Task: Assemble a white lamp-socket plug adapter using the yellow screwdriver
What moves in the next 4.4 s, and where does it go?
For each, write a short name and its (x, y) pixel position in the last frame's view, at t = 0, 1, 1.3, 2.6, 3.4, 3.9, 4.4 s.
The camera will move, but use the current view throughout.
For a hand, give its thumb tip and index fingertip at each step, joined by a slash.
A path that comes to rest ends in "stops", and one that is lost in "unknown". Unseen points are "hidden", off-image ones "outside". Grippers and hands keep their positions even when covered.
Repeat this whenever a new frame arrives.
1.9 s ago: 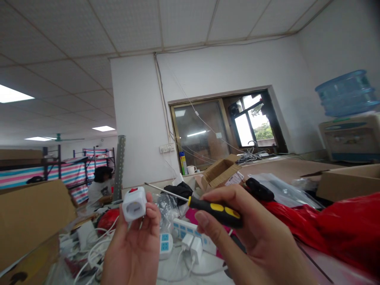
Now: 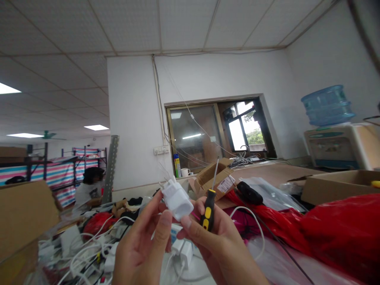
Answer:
white lamp-socket plug adapter: (177, 200) (172, 211) (179, 207) (183, 222) (172, 237) (174, 224) (182, 237)
yellow and black screwdriver: (210, 204) (217, 203) (224, 204) (208, 208) (193, 221) (196, 213) (199, 215)
left hand: (173, 208)/(162, 190) (162, 206)/(165, 204) (170, 211)/(172, 205) (172, 215)/(167, 203) (162, 234)/(172, 214) (162, 233)/(168, 222) (169, 225)/(177, 225)
right hand: (185, 215)/(199, 217) (181, 214)/(191, 209) (189, 207)/(194, 197) (184, 218)/(198, 217) (163, 249)/(196, 241) (173, 219)/(187, 233) (179, 215)/(184, 234)

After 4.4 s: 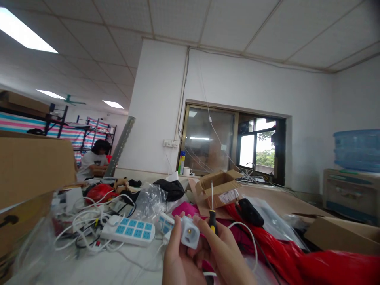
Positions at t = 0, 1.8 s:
white lamp-socket plug adapter: (189, 233) (166, 220)
yellow and black screwdriver: (213, 219) (263, 280)
left hand: (176, 217)/(184, 220) (165, 200)/(174, 201)
right hand: (193, 212)/(192, 231) (243, 281)/(242, 265)

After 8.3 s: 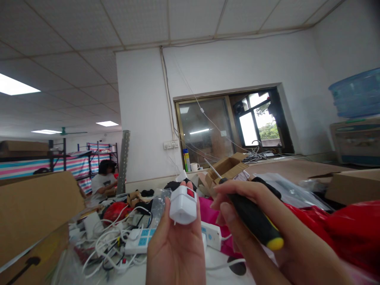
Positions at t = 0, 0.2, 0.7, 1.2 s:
white lamp-socket plug adapter: (183, 204) (191, 207) (191, 214) (201, 197)
yellow and black screwdriver: (245, 210) (226, 205) (212, 233) (219, 217)
left hand: (169, 203)/(174, 190) (177, 198)/(176, 192) (182, 199)/(182, 191) (182, 206)/(183, 199)
right hand: (219, 214)/(218, 195) (207, 209)/(205, 193) (199, 202)/(190, 215) (209, 195)/(201, 201)

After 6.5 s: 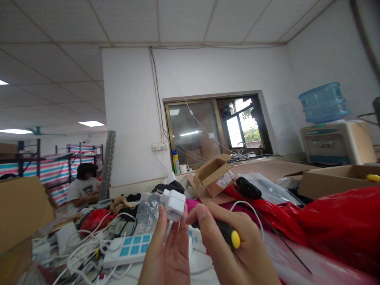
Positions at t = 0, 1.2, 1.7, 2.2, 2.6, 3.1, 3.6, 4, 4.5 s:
white lamp-socket plug adapter: (174, 203) (176, 211) (177, 211) (177, 210) (176, 211) (177, 211) (177, 211) (176, 211) (182, 214)
yellow and black screwdriver: (218, 230) hidden (231, 229) (230, 228) (230, 228) (230, 228) (231, 227) (233, 229) (220, 212)
left hand: (166, 209)/(172, 206) (168, 216)/(173, 209) (170, 216)/(175, 209) (171, 214)/(176, 208) (170, 214)/(175, 208) (171, 214)/(177, 209) (171, 213)/(178, 209) (170, 214)/(176, 208) (177, 217)/(181, 210)

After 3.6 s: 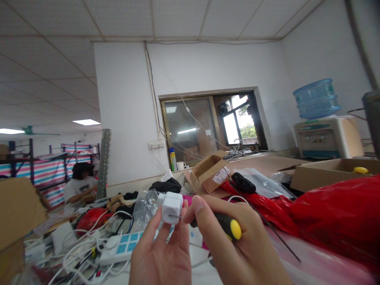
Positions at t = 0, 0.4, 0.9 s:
yellow and black screwdriver: (220, 222) (221, 223) (209, 207)
right hand: (196, 198)/(201, 239) (196, 198)/(201, 239) (180, 200)/(182, 219)

